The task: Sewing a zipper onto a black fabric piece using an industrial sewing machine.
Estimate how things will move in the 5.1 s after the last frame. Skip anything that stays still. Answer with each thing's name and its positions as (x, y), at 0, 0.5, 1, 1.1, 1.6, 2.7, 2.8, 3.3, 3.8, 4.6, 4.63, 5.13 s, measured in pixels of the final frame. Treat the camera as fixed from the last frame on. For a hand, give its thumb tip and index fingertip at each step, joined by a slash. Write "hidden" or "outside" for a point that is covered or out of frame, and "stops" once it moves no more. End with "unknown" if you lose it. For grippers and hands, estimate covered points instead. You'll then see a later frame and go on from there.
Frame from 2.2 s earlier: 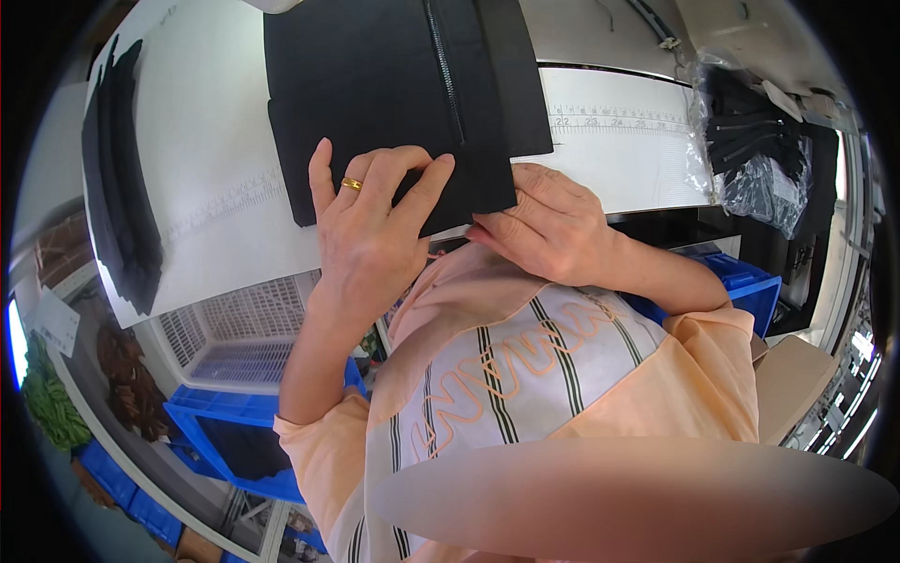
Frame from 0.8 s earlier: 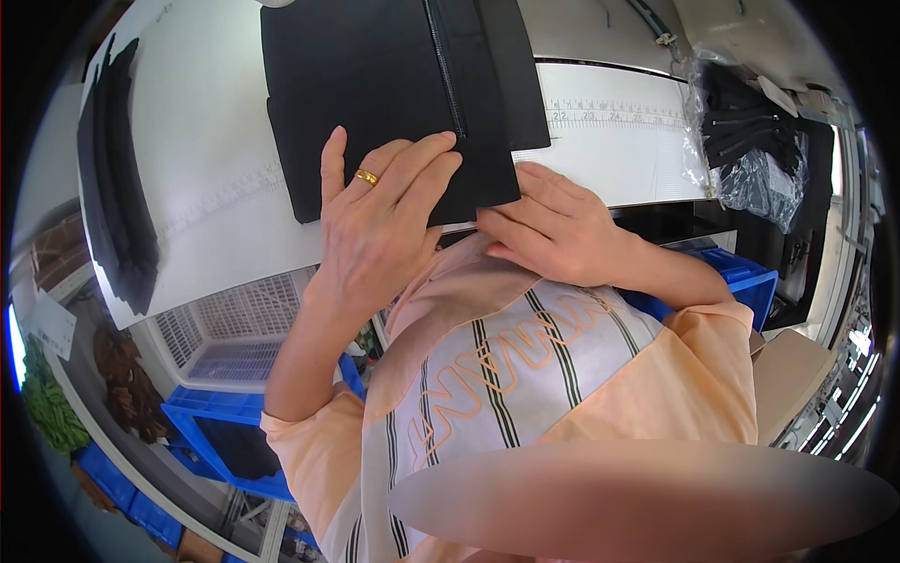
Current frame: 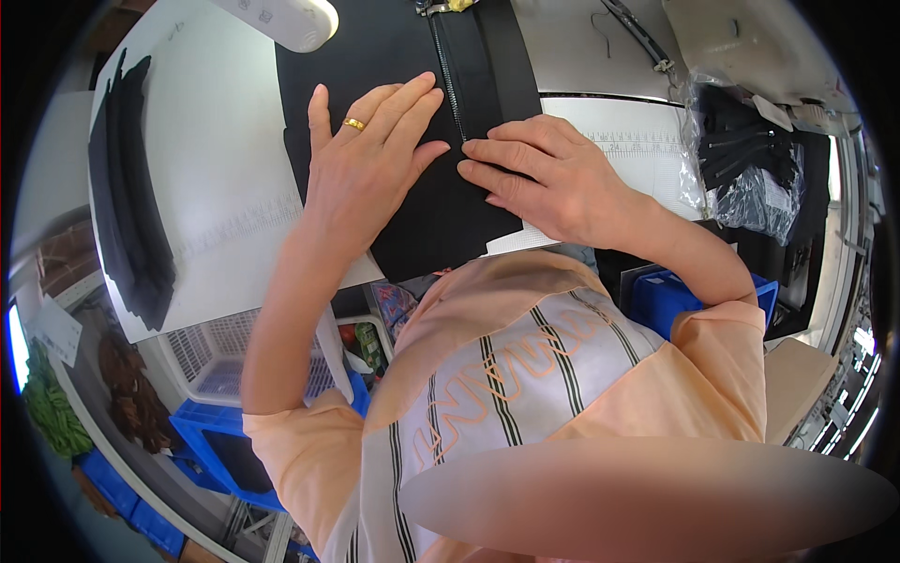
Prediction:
black fabric piece with zipper: (418, 120) (416, 116) (413, 94) (412, 84) (417, 55) (394, 12) (394, 12) (398, 12) (394, 4) (535, 30) (535, 30) (543, 30)
left hand: (436, 148)/(431, 96) (437, 150)/(425, 97) (430, 122)/(417, 72) (427, 114)/(417, 63) (411, 72)/(412, 38) (423, 63)/(423, 32) (425, 67)/(425, 35) (430, 76)/(431, 38) (424, 67)/(418, 31) (427, 141)/(432, 85) (419, 142)/(425, 88) (473, 84)/(487, 59)
right hand: (500, 196)/(473, 170) (503, 195)/(476, 168) (498, 169)/(469, 140) (495, 159)/(467, 128) (478, 109)/(455, 82) (489, 22)/(467, 30) (497, 16)/(488, 28) (467, 71)/(451, 38) (469, 65)/(451, 29) (672, 91)/(669, 67) (672, 90)/(670, 67) (697, 101)/(700, 73)

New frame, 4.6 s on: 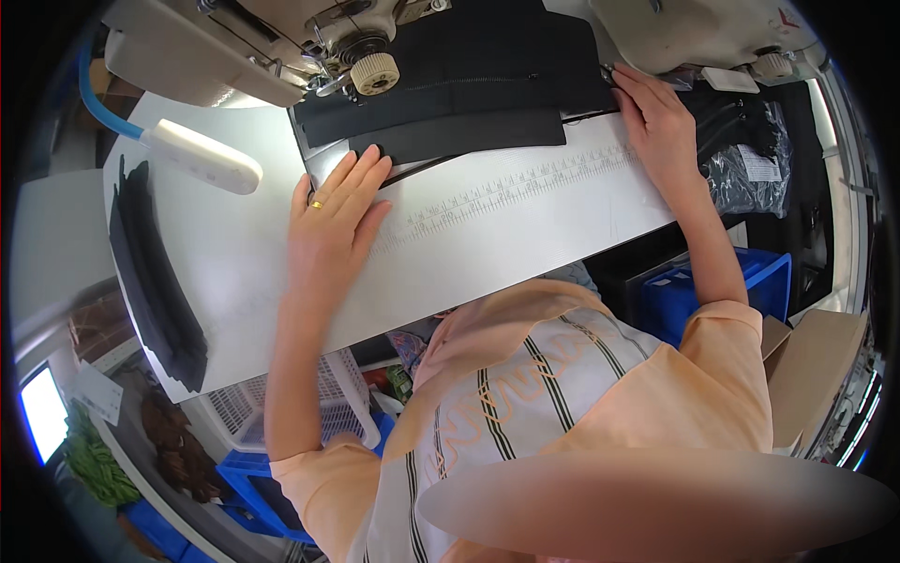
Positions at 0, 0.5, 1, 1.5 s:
left hand: (387, 211)/(379, 162) (417, 149)/(423, 123) (441, 130)/(441, 103) (442, 129)/(442, 100)
right hand: (622, 91)/(612, 67) (638, 99)/(630, 68) (449, 67)/(464, 72) (456, 71)/(467, 74)

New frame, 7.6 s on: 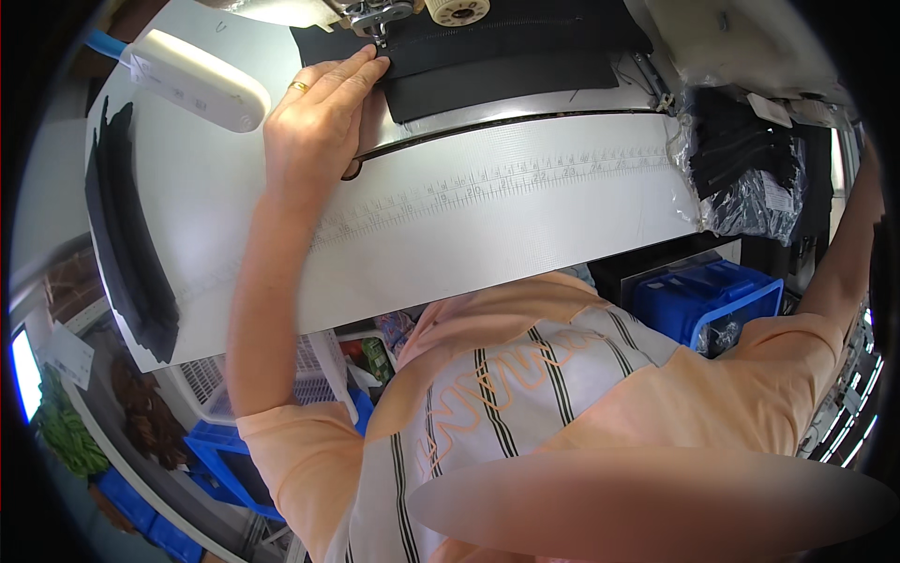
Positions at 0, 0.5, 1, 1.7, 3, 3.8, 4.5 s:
black fabric piece with zipper: (485, 49) (495, 39) (496, 38) (473, 127) (468, 133) (474, 127) (477, 123)
left hand: (360, 83)/(383, 61) (358, 87)/(376, 61) (354, 86)/(367, 55) (418, 217)/(424, 178) (474, 203)/(487, 170) (471, 201)/(484, 173) (466, 192)/(479, 176)

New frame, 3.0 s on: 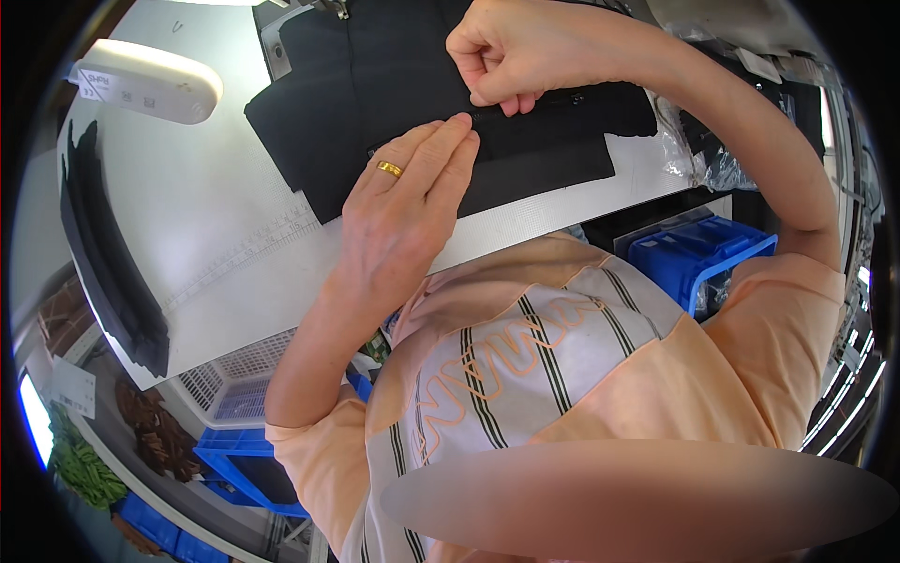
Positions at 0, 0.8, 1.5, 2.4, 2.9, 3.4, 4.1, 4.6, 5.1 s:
black fabric piece with zipper: (443, 99) (449, 92) (451, 87) (447, 98) (425, 38) stops
thread snips: (636, 32) (636, 32) (636, 32) (636, 32) (636, 32) (611, 33) (564, 38) (502, 32) (497, 30)
left hand: (456, 171)/(466, 135) (452, 169)/(463, 139) (446, 160)/(458, 142) (337, 201)/(338, 168) (353, 152)/(342, 129) (404, 114)/(411, 77) (436, 89)/(450, 55) (421, 92)/(446, 55) (423, 95)/(448, 58)
right hand: (494, 92)/(508, 96) (500, 88)/(510, 94) (486, 93)/(506, 96) (567, 123)/(555, 108) (551, 38)/(506, 17) (585, 36)/(560, 2) (583, 50)/(561, 15) (499, 53)/(494, 21) (494, 52)/(491, 18)

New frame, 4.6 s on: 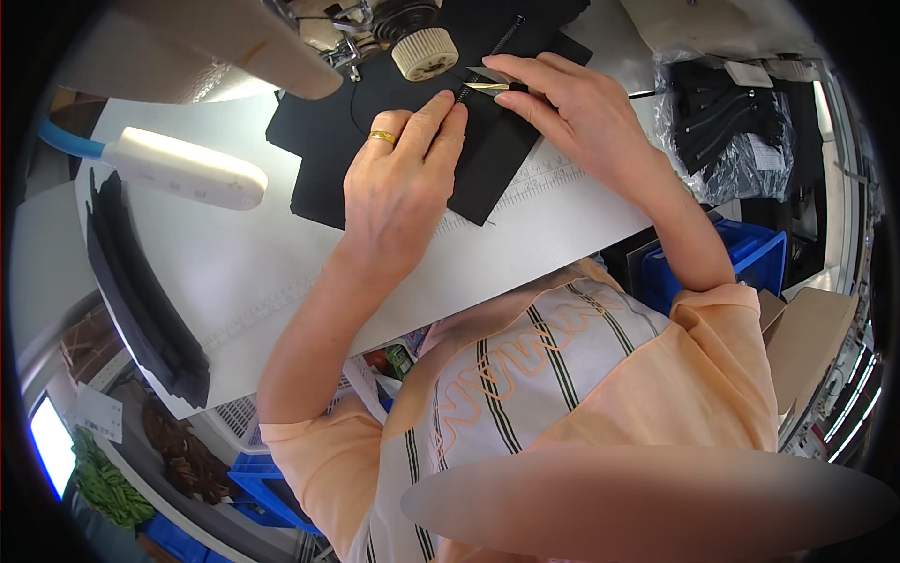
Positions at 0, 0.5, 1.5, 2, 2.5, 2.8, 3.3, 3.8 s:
black fabric piece with zipper: (433, 96) (435, 93) (434, 92) (435, 88) (435, 87) (437, 84) (442, 77) (445, 74)
thread snips: (503, 83) (498, 80) (497, 82) (494, 81) (499, 80) (498, 81) (613, 74) (637, 66)
left hand: (435, 143)/(454, 107) (437, 145)/(456, 110) (440, 138)/(456, 109) (441, 138)/(455, 112) (441, 134)/(456, 110) (442, 134)/(455, 110) (439, 136)/(451, 116) (433, 123)/(453, 108)
right hand: (502, 100)/(495, 67) (498, 98)/(491, 64) (494, 100)/(489, 67) (499, 99)/(485, 60) (494, 93)/(497, 66) (492, 90)/(500, 70) (599, 83)/(595, 53) (611, 65)/(613, 35)

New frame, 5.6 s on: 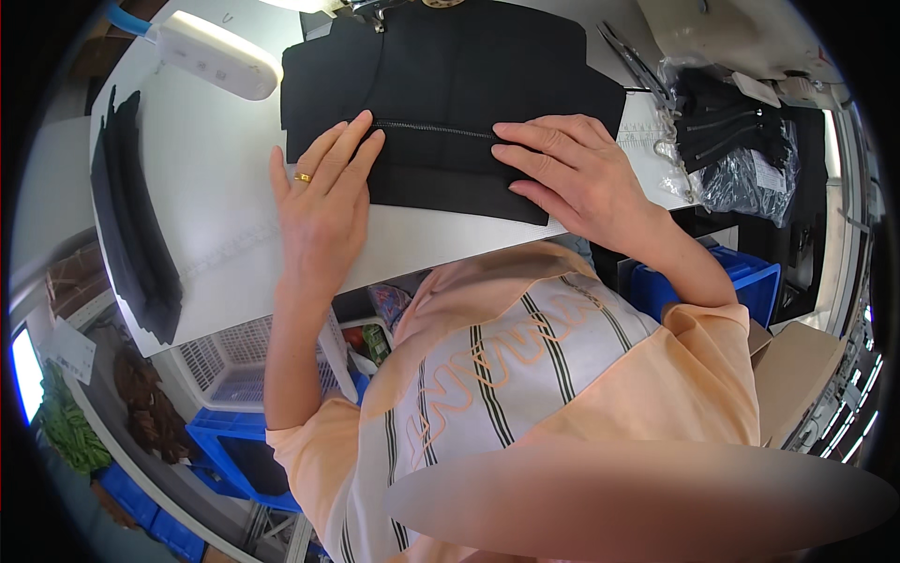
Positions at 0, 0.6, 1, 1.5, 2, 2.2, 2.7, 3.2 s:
black fabric piece with zipper: (450, 106) (450, 109) (451, 107) (452, 102) (457, 100) (457, 104) (449, 72) (458, 69)
left hand: (354, 173)/(377, 137) (384, 159)/(396, 131) (414, 147)/(430, 116) (438, 151)/(449, 107) (388, 160)/(374, 114) (398, 173)/(387, 127) (453, 171)/(437, 94) (465, 91)/(440, 98)
right hand: (520, 185)/(505, 152) (528, 179)/(506, 152) (527, 178)/(505, 151) (532, 166)/(505, 136) (545, 151)/(525, 133) (551, 163)/(535, 132) (553, 101)/(541, 89) (620, 50)/(628, 16)

